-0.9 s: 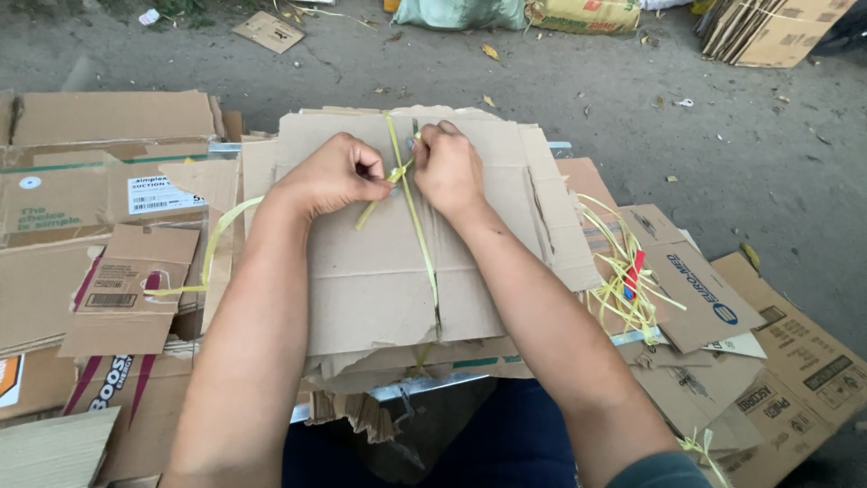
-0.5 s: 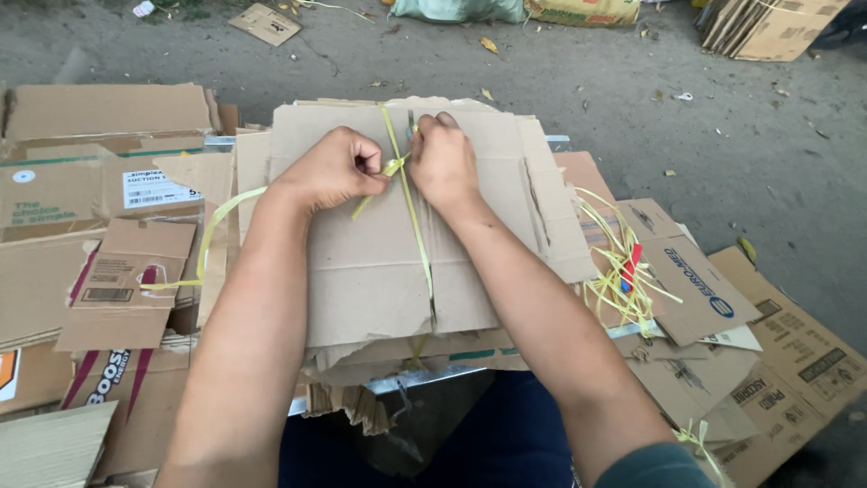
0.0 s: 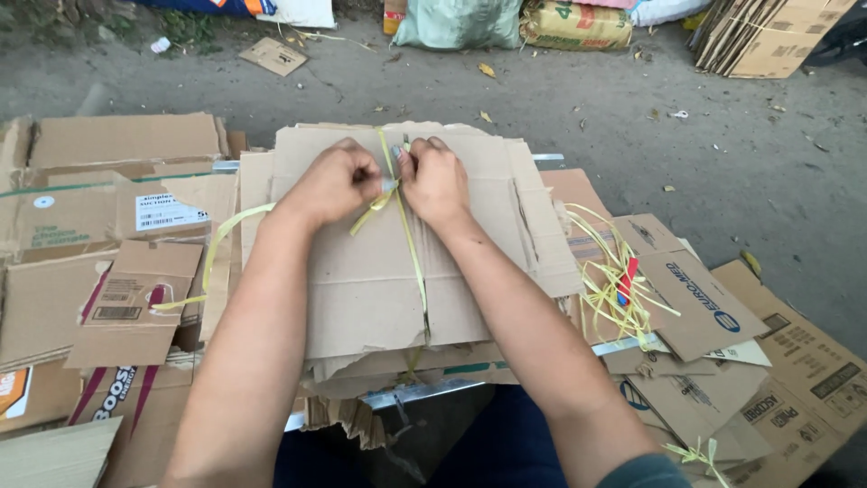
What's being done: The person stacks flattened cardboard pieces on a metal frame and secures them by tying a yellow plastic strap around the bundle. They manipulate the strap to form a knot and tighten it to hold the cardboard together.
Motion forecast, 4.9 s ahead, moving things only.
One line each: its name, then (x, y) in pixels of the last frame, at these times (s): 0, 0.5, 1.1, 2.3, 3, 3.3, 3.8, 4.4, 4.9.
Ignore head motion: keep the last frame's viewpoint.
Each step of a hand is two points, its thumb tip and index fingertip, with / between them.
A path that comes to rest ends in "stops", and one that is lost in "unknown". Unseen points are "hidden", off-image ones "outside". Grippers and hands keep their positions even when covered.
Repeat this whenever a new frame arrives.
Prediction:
yellow plastic strap: (389, 191) (404, 210) (393, 192) (390, 200) (382, 192) (388, 189) (392, 186) (392, 186) (398, 181)
left hand: (381, 187)/(373, 185) (398, 213)/(406, 216) (385, 224)/(380, 202) (389, 226)/(374, 208) (348, 184)/(357, 180) (350, 173)/(357, 171) (391, 154)/(386, 151) (399, 179)/(397, 158) (391, 185)/(397, 154)
right hand: (402, 156)/(414, 168) (406, 157)/(416, 158) (392, 160)/(414, 151) (390, 168)/(410, 161) (384, 193)/(402, 162) (393, 197)/(399, 151) (392, 198)/(390, 134) (413, 183)/(402, 164) (417, 162)/(414, 158)

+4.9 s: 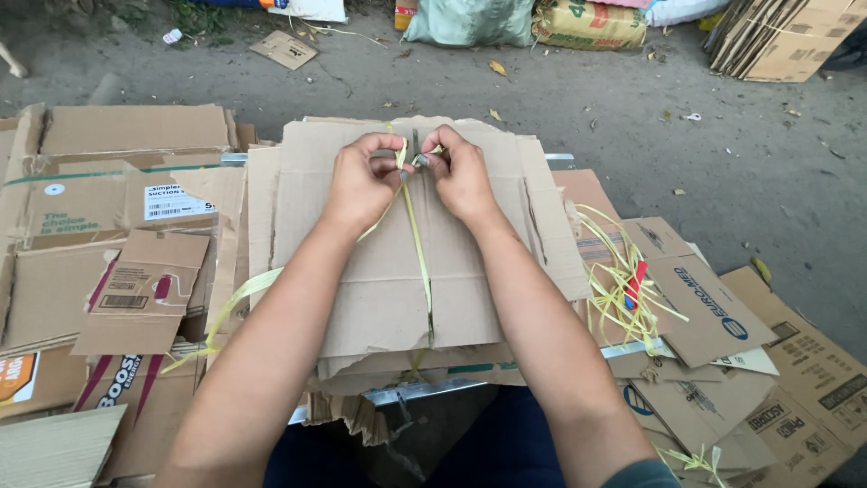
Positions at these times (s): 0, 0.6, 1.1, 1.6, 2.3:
left hand: (397, 179)/(403, 148) (394, 184)/(402, 158) (396, 177)/(404, 149) (400, 172)/(405, 153) (395, 168)/(386, 143)
right hand: (424, 157)/(421, 152) (424, 155)/(424, 153) (425, 152)/(421, 142) (424, 149)/(422, 141) (420, 149)/(426, 129)

